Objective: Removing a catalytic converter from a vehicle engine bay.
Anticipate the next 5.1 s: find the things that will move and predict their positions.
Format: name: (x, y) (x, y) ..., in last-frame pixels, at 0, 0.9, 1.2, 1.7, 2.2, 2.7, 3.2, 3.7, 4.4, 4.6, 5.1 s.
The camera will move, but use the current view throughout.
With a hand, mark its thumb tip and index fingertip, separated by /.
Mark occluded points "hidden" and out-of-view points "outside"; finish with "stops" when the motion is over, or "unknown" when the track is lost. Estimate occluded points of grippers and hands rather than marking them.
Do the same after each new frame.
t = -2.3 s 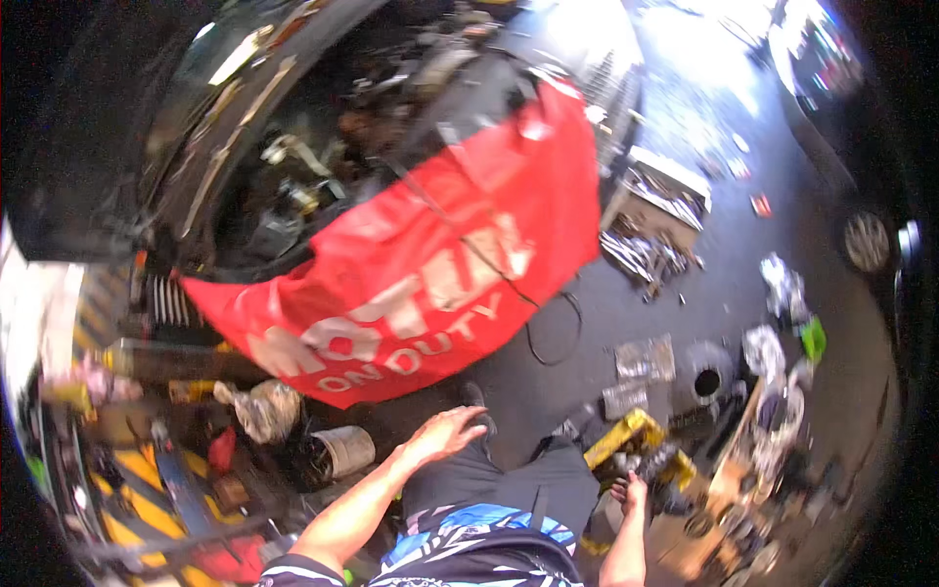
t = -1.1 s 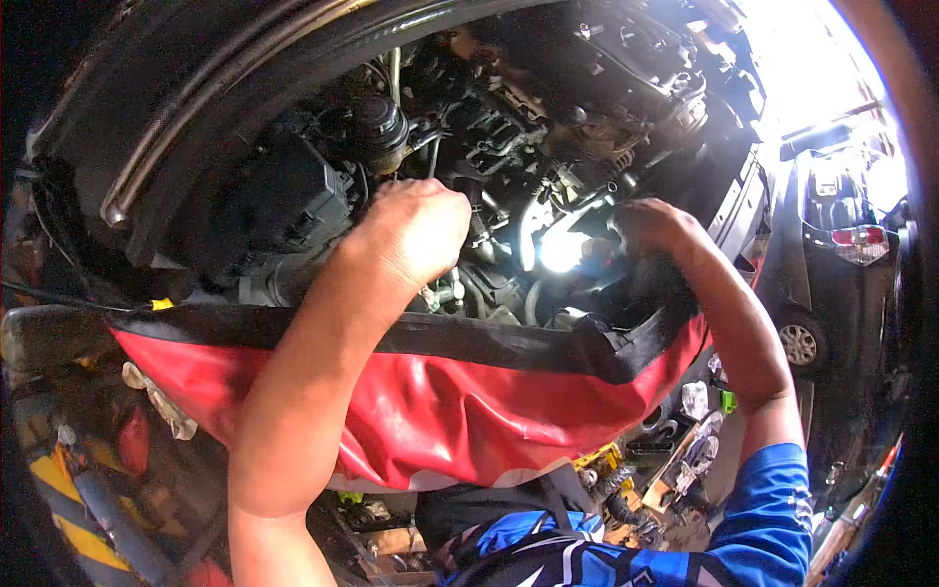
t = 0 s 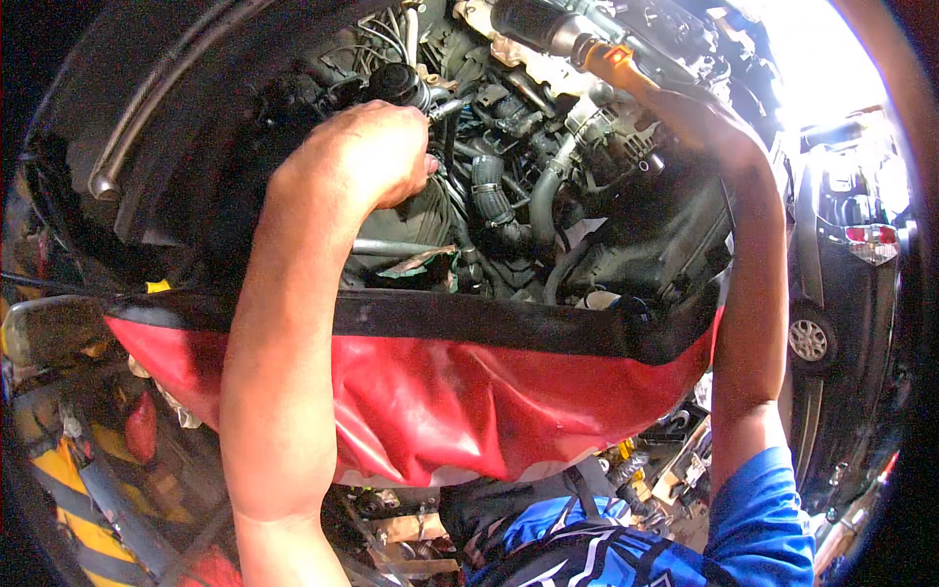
work light with orange handle: (584, 48) (548, 61) (556, 55) (573, 48) (573, 43) (573, 49) stops
left hand: (436, 164)/(396, 157) (462, 150)/(427, 148) (476, 130)/(467, 133) (495, 108)/(491, 121) (471, 107)/(485, 113) (488, 104)/(489, 112) (490, 111)/(492, 114) (477, 107)/(490, 114) (482, 106)/(491, 113) (488, 101)/(493, 111) (481, 106)/(491, 114)
right hand: (657, 105)/(659, 101) (613, 101)/(614, 93) (599, 86)/(604, 66) (637, 103)/(646, 86) (632, 92)/(642, 75) (631, 89)/(638, 83) stops

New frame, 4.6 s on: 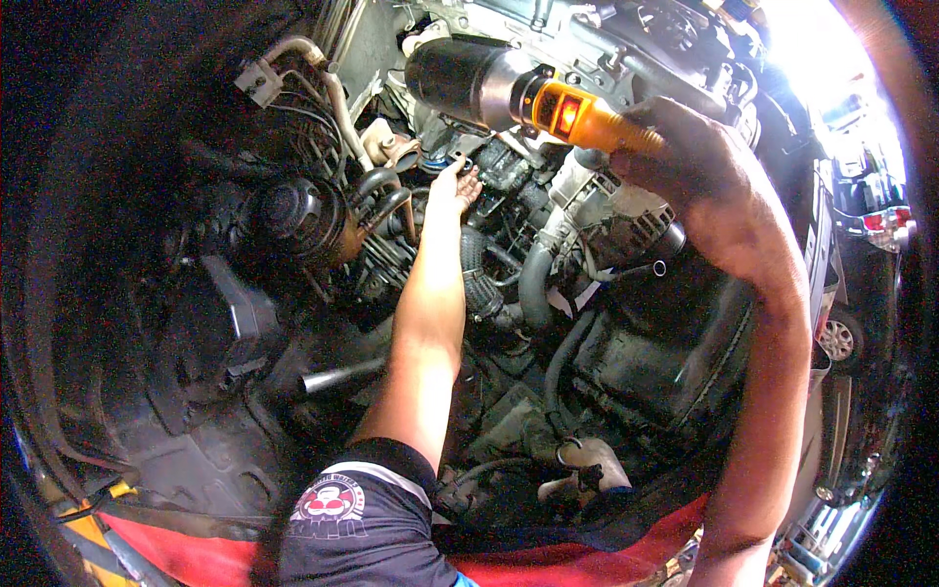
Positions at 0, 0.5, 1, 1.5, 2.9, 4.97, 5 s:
work light with orange handle: (531, 100) (532, 104) (522, 104) (521, 112) (517, 119) stops
left hand: (461, 153)/(469, 163) (454, 159)/(467, 166) (476, 155)/(461, 167) (479, 165)/(464, 175) (472, 157)/(477, 174) (445, 169)/(449, 166) (446, 170)/(448, 165)

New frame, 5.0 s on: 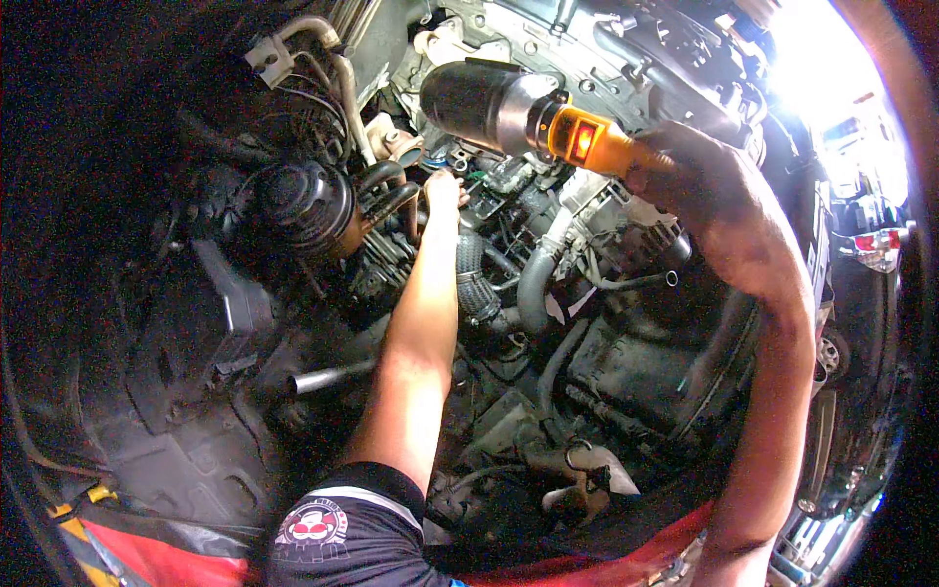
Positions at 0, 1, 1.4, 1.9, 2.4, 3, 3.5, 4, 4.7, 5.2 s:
left hand: (450, 171)/(452, 167) (414, 170)/(434, 171) (423, 166)/(440, 169) (476, 168)/(457, 166) (517, 210)/(484, 175) (519, 191)/(474, 177) (481, 160)/(467, 174) (460, 152)/(450, 161) (452, 160)/(437, 160) (468, 188)/(460, 186)

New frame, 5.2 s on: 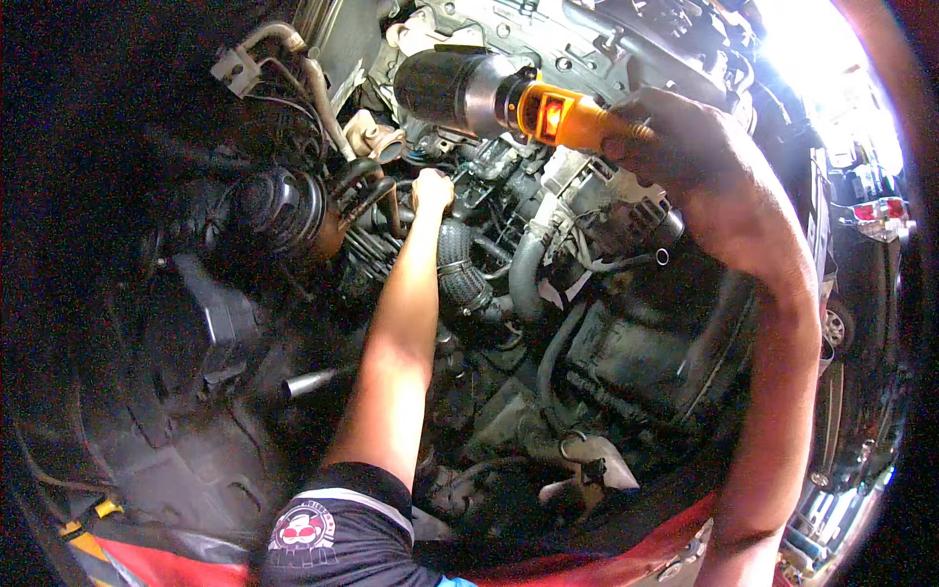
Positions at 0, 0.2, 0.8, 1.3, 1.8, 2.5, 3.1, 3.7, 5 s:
work light with orange handle: (519, 104) (517, 108) (517, 115) (517, 115) (518, 118) (516, 121) stops
right hand: (628, 151)/(623, 131) (629, 162)/(620, 110) (621, 142)/(625, 136) (629, 153)/(614, 138) (628, 151)/(624, 135) (629, 150)/(629, 143) (635, 152)/(630, 124) (623, 154)/(621, 137) (624, 160)/(621, 140)

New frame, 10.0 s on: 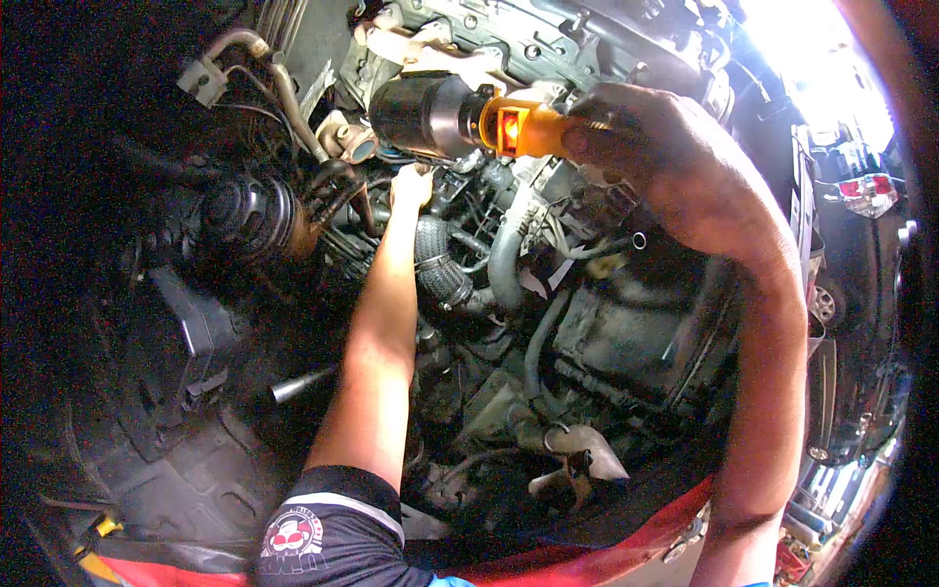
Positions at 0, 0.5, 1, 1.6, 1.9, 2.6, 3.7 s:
left hand: (431, 174)/(426, 169) (433, 178)/(425, 175) (433, 178)/(427, 176) (428, 174)/(414, 170) (422, 141)/(409, 131) (424, 147)/(415, 144) (405, 143)/(408, 149)

